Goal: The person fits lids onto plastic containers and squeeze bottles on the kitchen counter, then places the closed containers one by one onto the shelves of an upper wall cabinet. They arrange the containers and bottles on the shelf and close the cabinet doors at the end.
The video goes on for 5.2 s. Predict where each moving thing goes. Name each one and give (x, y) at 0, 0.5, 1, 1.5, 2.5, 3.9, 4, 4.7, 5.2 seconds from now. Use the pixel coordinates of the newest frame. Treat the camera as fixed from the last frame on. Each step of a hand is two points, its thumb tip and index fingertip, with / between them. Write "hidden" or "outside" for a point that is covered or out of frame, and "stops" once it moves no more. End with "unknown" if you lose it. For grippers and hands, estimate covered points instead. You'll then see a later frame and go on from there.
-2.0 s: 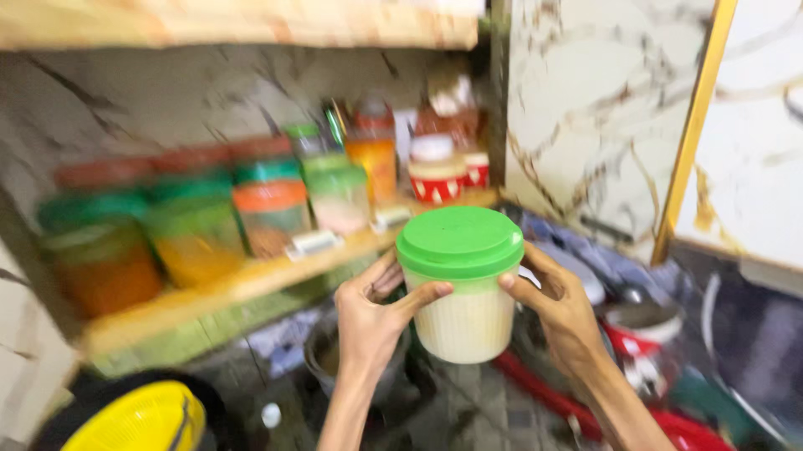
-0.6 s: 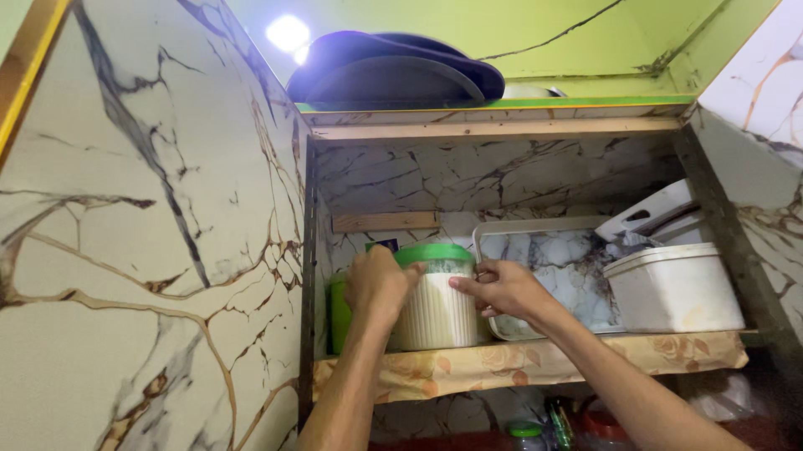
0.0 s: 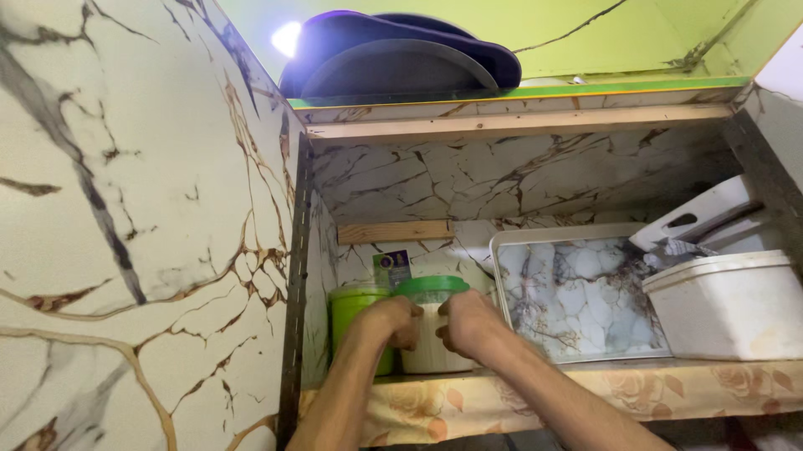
ribbed plastic container with green lid: (433, 324) (432, 332) (423, 366) stops
left hand: (407, 337)/(416, 313) (404, 361)/(423, 331) (499, 443)/(497, 407) unknown
right hand: (443, 337)/(444, 313) (447, 353)/(440, 321) (512, 427)/(519, 406) unknown

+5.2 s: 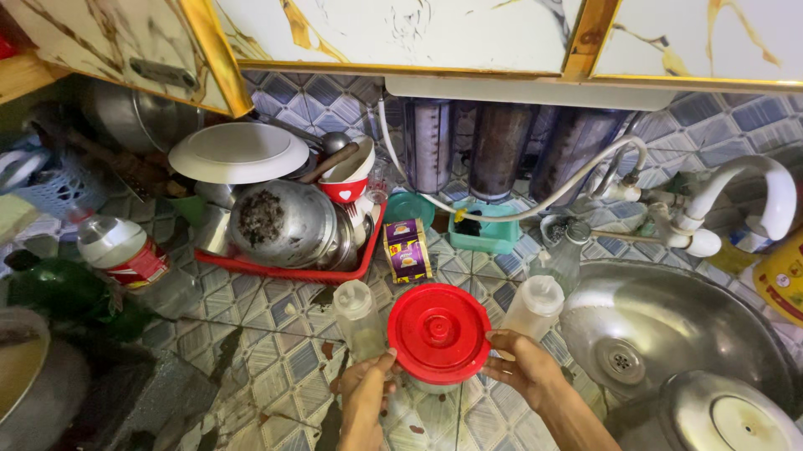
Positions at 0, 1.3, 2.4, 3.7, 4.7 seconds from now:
white tub with red lid: (439, 340) (440, 346) (302, 415) hidden hidden
left hand: (391, 353)/(399, 361) (390, 349)/(392, 346) outside unknown
right hand: (498, 341)/(489, 334) (496, 333)/(486, 328) (381, 355)/(371, 350) unknown

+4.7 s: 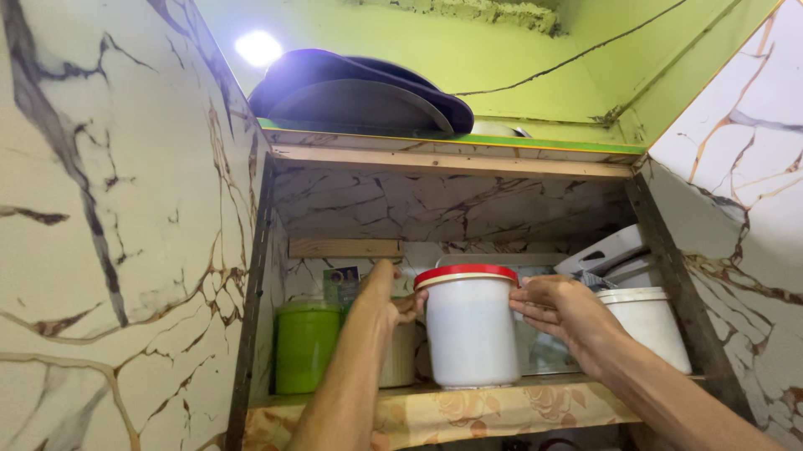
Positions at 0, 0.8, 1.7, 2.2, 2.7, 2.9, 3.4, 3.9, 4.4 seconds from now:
white tub with red lid: (469, 326) (457, 328) (451, 329) stops
left hand: (394, 274)/(398, 277) (408, 281)/(411, 283) (395, 321)/(381, 299) (493, 405)/(481, 404) outside unknown
right hand: (530, 287)/(522, 286) (498, 297)/(491, 300) (465, 325)/(468, 318) outside/(572, 419) unknown

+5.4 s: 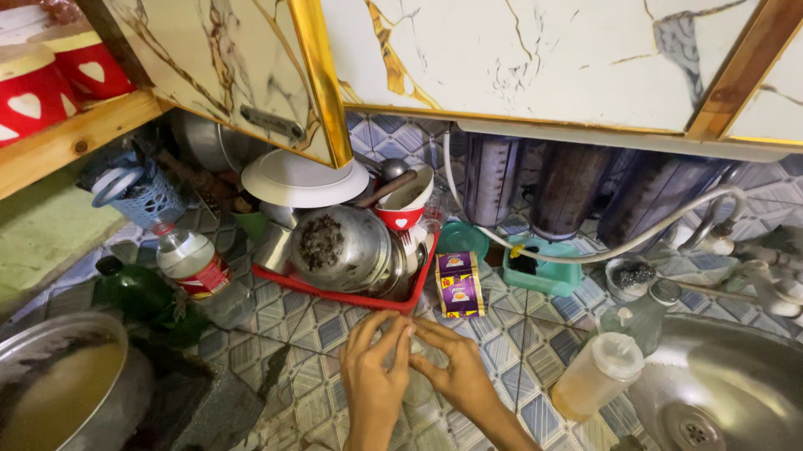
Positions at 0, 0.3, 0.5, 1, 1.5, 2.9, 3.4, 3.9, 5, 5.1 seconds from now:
clear squeeze bottle with a little yellow oil: (417, 372) (416, 370) (414, 366) (343, 364) outside hidden hidden hidden hidden hidden
left hand: (409, 332)/(405, 319) (412, 341)/(404, 323) (397, 343)/(367, 311) (362, 375)/(311, 330) outside unknown
right hand: (408, 359)/(411, 323) (409, 370)/(429, 305) (410, 382)/(426, 316) (331, 358)/(354, 307) (37, 310)/(36, 227) unknown

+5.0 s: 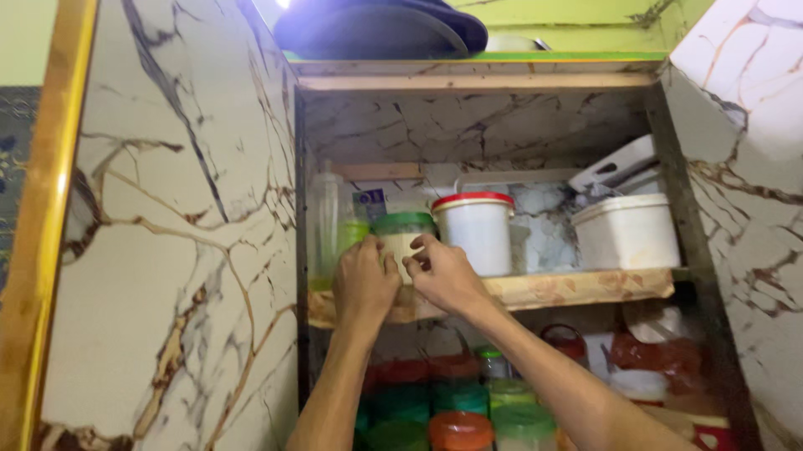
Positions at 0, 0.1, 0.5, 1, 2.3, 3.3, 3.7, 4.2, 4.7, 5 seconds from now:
left hand: (389, 254)/(379, 245) (417, 276)/(402, 269) (559, 434)/(543, 412) outside unknown
right hand: (409, 262)/(415, 247) (427, 279)/(432, 258) outside/(626, 425) outside unknown

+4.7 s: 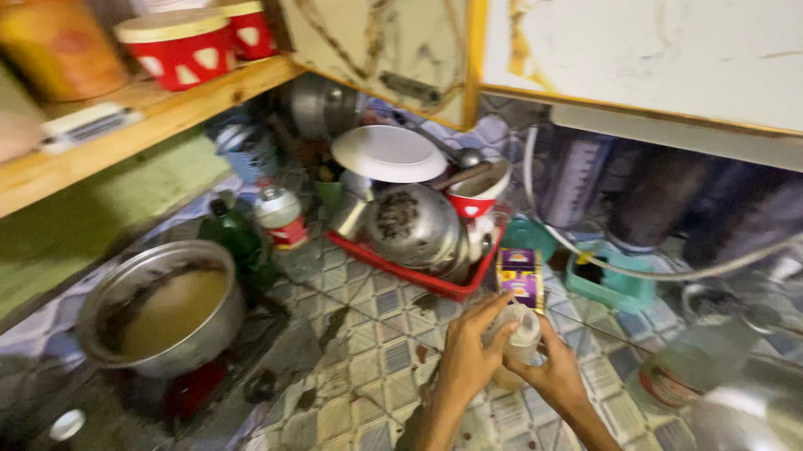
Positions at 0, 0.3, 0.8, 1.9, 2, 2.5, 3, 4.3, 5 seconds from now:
clear squeeze bottle with amber oil: (516, 345) (443, 358) (130, 216) hidden hidden hidden hidden hidden hidden
left hand: (516, 325)/(510, 291) (434, 350)/(421, 321) (131, 220)/(50, 120) unknown
right hand: (504, 356)/(521, 310) (436, 361)/(446, 310) (61, 163)/(102, 81) unknown

